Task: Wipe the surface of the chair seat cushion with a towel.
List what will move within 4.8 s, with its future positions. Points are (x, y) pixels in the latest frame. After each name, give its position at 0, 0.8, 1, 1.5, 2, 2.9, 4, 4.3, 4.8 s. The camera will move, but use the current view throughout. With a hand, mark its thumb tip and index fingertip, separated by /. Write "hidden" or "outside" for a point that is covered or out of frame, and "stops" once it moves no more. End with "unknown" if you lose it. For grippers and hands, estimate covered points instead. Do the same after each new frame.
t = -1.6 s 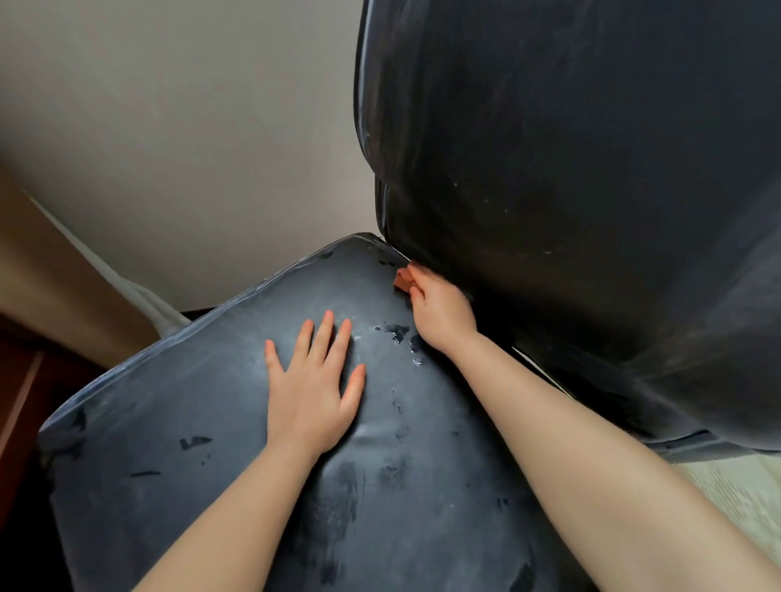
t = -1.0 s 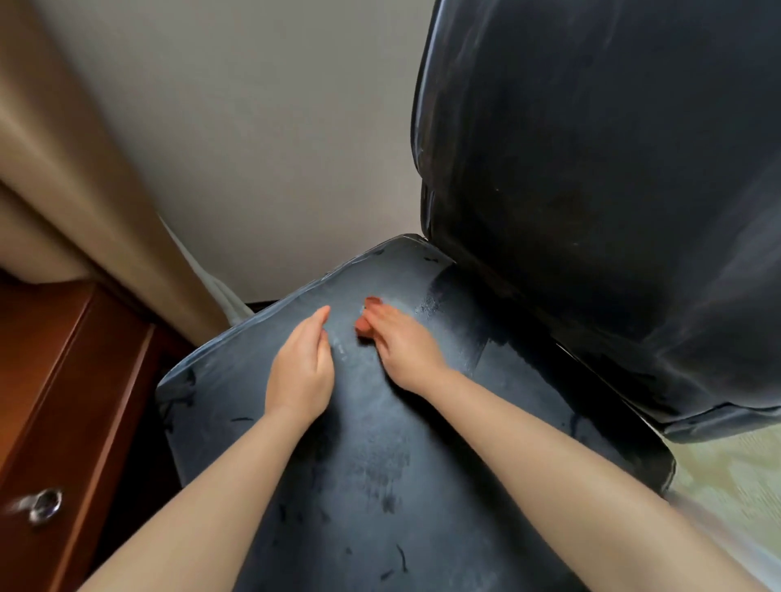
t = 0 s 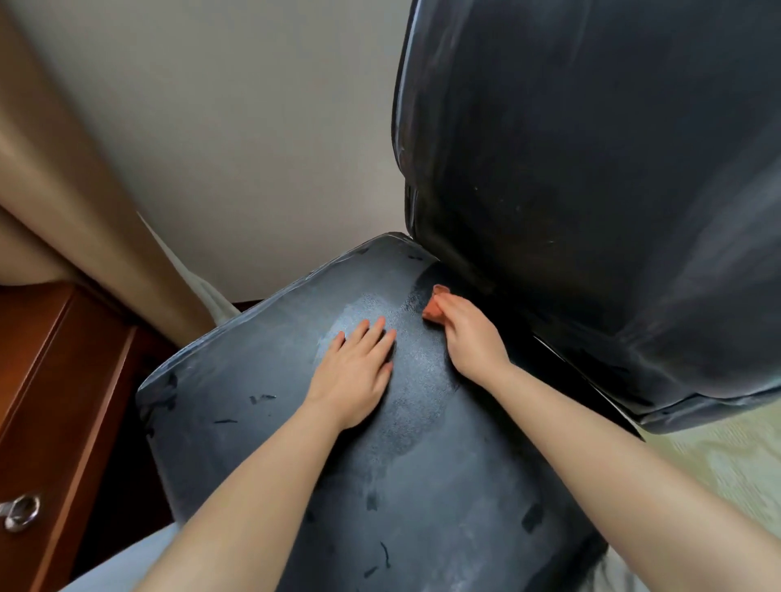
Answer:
small orange-red towel: (434, 305) (437, 274) (409, 262) (401, 244) (402, 243) (350, 243) (358, 239) (392, 224) (367, 239)
left hand: (390, 357)/(391, 324) (411, 354)/(408, 317) (408, 355)/(405, 323) (406, 357)/(405, 323) (405, 358)/(406, 323) (337, 366)/(340, 328) stops
right hand: (449, 317)/(434, 299) (448, 280)/(439, 265) (418, 271)/(407, 258) (414, 250)/(402, 240) (412, 250)/(401, 240) (361, 248)/(346, 245) (367, 240)/(352, 237) (400, 229)/(394, 221) (375, 243)/(364, 234)

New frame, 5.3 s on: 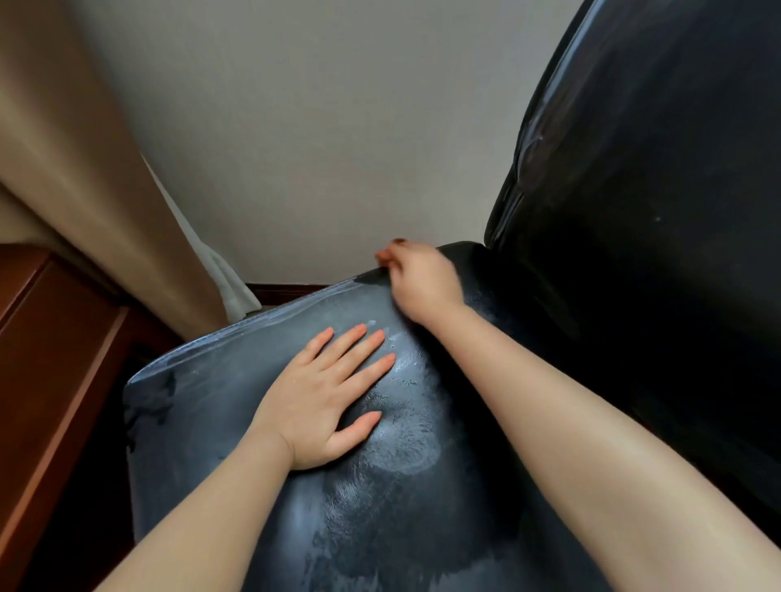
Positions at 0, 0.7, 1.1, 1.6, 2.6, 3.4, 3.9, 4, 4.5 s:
small orange-red towel: (388, 254) (368, 267) (374, 268) (350, 270) (324, 280) (302, 308) (263, 330) (266, 318) (259, 331)
left hand: (375, 409)/(387, 353) (375, 411)/(386, 355) (370, 404)/(369, 348) (353, 388)/(340, 343) (348, 380)/(340, 341) (288, 436)/(299, 393) (264, 419)/(277, 383) (264, 421)/(277, 384) (259, 439)/(271, 395)
right hand: (396, 259)/(385, 257) (381, 269)/(363, 263) (387, 273)/(370, 269) (365, 274)/(345, 269) (345, 285)/(317, 287) (304, 322)/(296, 328) (270, 342)/(265, 356) (272, 322)/(266, 334) (270, 334)/(262, 349)

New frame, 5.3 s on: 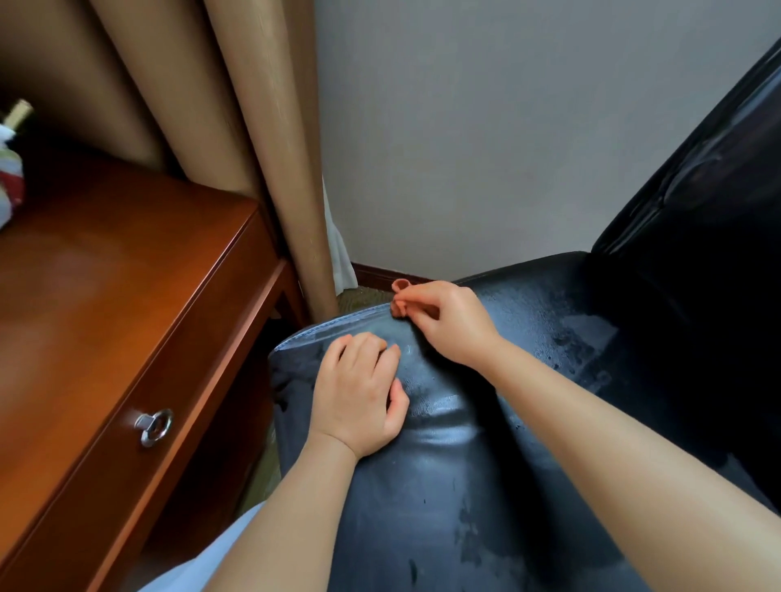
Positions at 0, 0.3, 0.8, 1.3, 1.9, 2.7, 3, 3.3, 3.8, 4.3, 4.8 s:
small orange-red towel: (400, 299) (392, 305) (387, 304) (385, 302) (346, 306) (356, 304) (369, 299) (328, 305) (309, 311) (293, 319) (277, 332)
left hand: (393, 376)/(388, 351) (381, 374)/(374, 356) (381, 385)/(374, 366) (363, 391)/(366, 355) (359, 371)/(352, 354) (361, 366)/(348, 357) (352, 364)/(334, 358) (352, 361)/(333, 354) (338, 355)/(315, 352) (318, 361)/(309, 358) (308, 358)/(308, 358)
right hand: (408, 304)/(396, 312) (399, 314)/(389, 321) (392, 311)/(380, 319) (387, 308)/(376, 310) (355, 306)/(340, 313) (366, 306)/(351, 309) (379, 301)/(367, 305) (332, 304)/(327, 316) (318, 309)/(308, 321) (296, 315)/(283, 320) (280, 325)/(268, 337)

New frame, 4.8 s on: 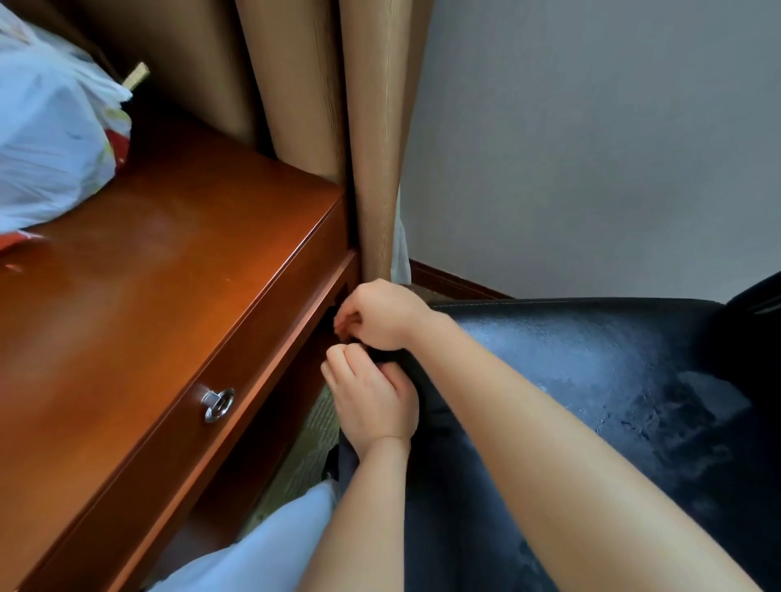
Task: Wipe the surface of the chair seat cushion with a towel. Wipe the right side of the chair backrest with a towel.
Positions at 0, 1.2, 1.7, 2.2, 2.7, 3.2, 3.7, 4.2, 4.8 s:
small orange-red towel: (344, 327) (539, 297) (601, 418) outside outside hidden hidden hidden hidden
left hand: (376, 363)/(373, 360) (404, 355)/(396, 326) (452, 413)/(454, 416) outside outside unknown
right hand: (348, 320)/(334, 330) (548, 298)/(527, 302) (595, 357)/(580, 355) outside outside unknown

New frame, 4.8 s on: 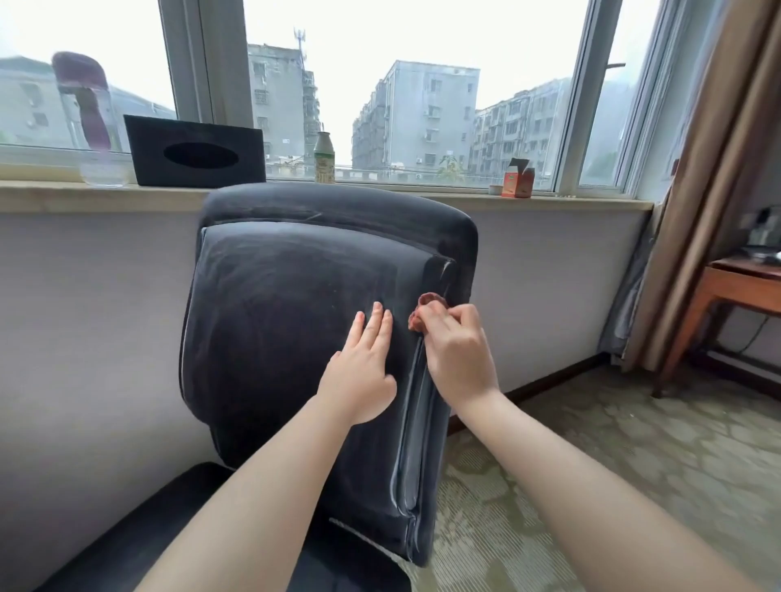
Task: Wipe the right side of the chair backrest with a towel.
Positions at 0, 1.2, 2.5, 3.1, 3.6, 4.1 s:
small orange-red towel: (425, 312) (400, 380) (442, 307) (441, 322) (431, 372) (423, 399)
left hand: (376, 372)/(387, 307) (346, 431)/(377, 349) (406, 386)/(400, 312) (388, 395)/(399, 322) (382, 393)/(398, 326) (362, 412)/(394, 336)
right hand: (429, 327)/(421, 316) (408, 390)/(397, 390) (450, 325)/(444, 321) (447, 327)/(440, 312) (436, 348)/(432, 333) (425, 370)/(419, 360)

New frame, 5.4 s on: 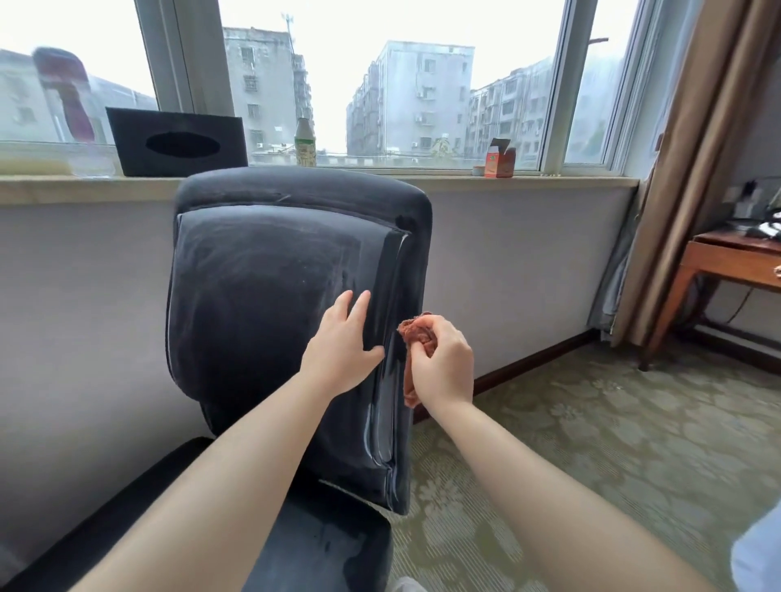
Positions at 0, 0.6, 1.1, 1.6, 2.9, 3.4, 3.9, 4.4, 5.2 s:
small orange-red towel: (415, 348) (422, 340) (429, 340) (437, 348) (366, 460) (373, 502) (367, 446) (399, 489) (386, 390)
left hand: (380, 342)/(363, 283) (389, 332)/(369, 268) (402, 350)/(376, 278) (403, 390)/(380, 306) (334, 455)/(345, 362) (334, 462)/(343, 374) (331, 470)/(340, 382) (321, 472)/(341, 390) (330, 417)/(339, 356)
right hand: (415, 335)/(405, 326) (420, 328)/(411, 320) (428, 325)/(416, 316) (436, 343)/(432, 320) (372, 469)/(363, 458) (388, 499)/(373, 501) (365, 461)/(358, 446) (420, 544)/(412, 537) (392, 388)/(380, 375)

